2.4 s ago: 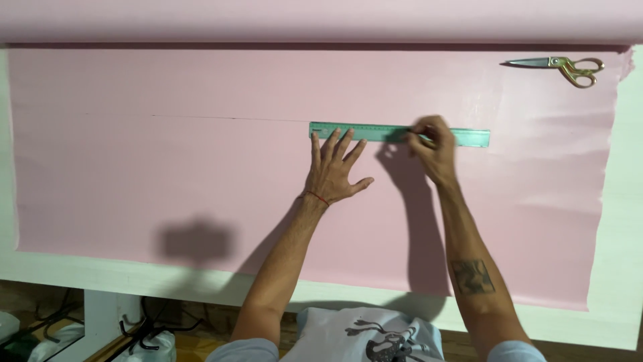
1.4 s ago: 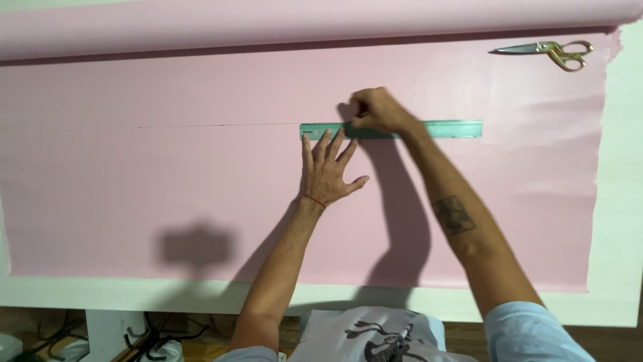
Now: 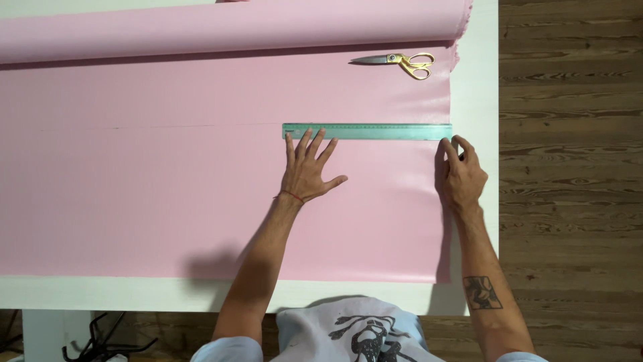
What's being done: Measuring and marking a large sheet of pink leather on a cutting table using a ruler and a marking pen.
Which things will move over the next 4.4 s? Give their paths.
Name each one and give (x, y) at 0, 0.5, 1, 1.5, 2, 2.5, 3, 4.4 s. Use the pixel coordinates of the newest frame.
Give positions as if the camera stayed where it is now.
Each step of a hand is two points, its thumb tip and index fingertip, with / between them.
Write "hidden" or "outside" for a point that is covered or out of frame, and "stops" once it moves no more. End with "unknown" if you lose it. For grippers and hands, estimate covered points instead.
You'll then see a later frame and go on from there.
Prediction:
green transparent ruler: (368, 132) (369, 130) (369, 129) (367, 126) (372, 128) (368, 127) (370, 127) (369, 161)
marking pen: (460, 154) (459, 155) (460, 153) (446, 134) (326, 104) (325, 105) (325, 106) (613, 210)
left hand: (347, 179)/(334, 139) (346, 178)/(336, 138) (347, 177)/(336, 137) (347, 177)/(335, 137) (347, 178)/(335, 139) (346, 176)/(333, 136) (348, 176)/(335, 136) (344, 196)/(337, 164)
right hand: (445, 153)/(445, 140) (450, 155)/(448, 139) (452, 154)/(449, 137) (436, 132)/(442, 132) (315, 115)/(323, 112) (314, 117)/(323, 112) (314, 117)/(324, 112) (615, 188)/(621, 193)

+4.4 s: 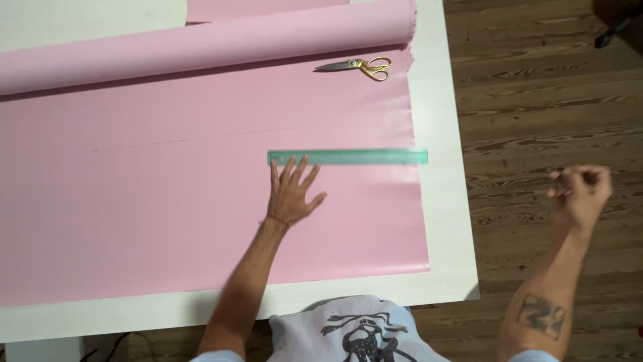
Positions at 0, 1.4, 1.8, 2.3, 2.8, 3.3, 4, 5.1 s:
green transparent ruler: (348, 157) (307, 233) (288, 226) (293, 231) (320, 245) (316, 239) (300, 160) (296, 154)
marking pen: (569, 187) (318, 306) (281, 308) (279, 304) (337, 297) (389, 247) (374, 183) (372, 171)
left hand: (326, 192)/(317, 161) (246, 264)/(244, 256) (230, 255)/(227, 236) (237, 259)/(235, 240) (259, 264)/(259, 256) (250, 251)/(239, 241) (252, 193)/(238, 176) (255, 183)/(244, 164)
right hand: (569, 167)/(574, 171) (316, 307)/(306, 317) (276, 309)/(270, 318) (275, 305)/(270, 314) (333, 300)/(327, 309) (377, 252)/(386, 241) (372, 187)/(376, 179) (371, 173)/(373, 171)

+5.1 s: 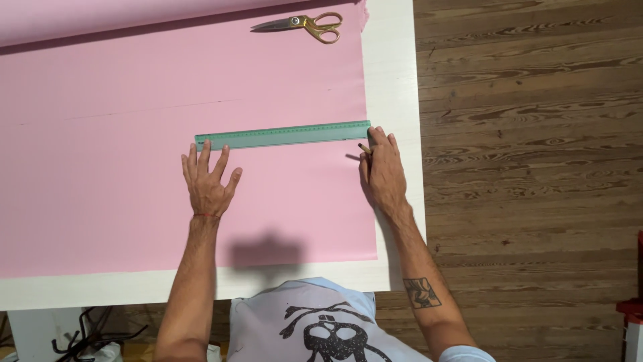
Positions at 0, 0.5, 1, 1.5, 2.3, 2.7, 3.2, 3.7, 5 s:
green transparent ruler: (283, 136) (285, 136) (284, 136) (287, 132) (290, 144) (285, 141) (282, 142) (284, 144) (273, 144)
marking pen: (367, 152) (368, 147) (367, 146) (372, 141) (263, 135) (233, 124) (231, 129) (232, 128) (245, 98)
left hand: (241, 169)/(228, 149) (244, 168)/(228, 148) (244, 169)/(228, 149) (248, 164)/(233, 145) (250, 188)/(232, 158) (252, 189)/(238, 156) (250, 190)/(235, 158) (251, 192)/(238, 159) (244, 187)/(224, 157)
right hand: (366, 154)/(368, 152) (366, 153)/(370, 139) (365, 154)/(368, 141) (368, 149)/(373, 132) (248, 138)/(254, 135) (224, 138)/(232, 133) (221, 139)/(229, 136) (222, 138)/(230, 135) (237, 92)/(248, 97)

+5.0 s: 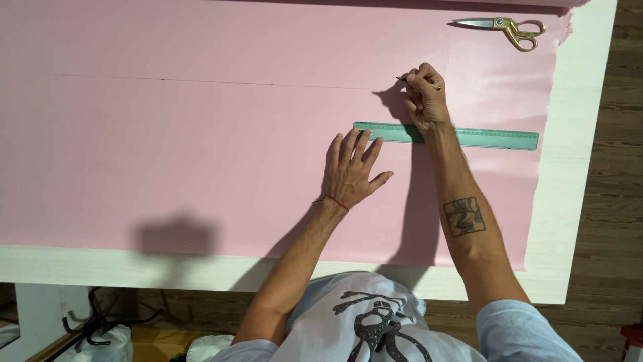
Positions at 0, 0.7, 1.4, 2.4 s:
marking pen: (417, 82) (382, 107) (379, 109) (387, 101)
right hand: (408, 75)/(421, 83) (367, 112)/(376, 111) (361, 116)/(374, 114) (373, 104)/(382, 104)

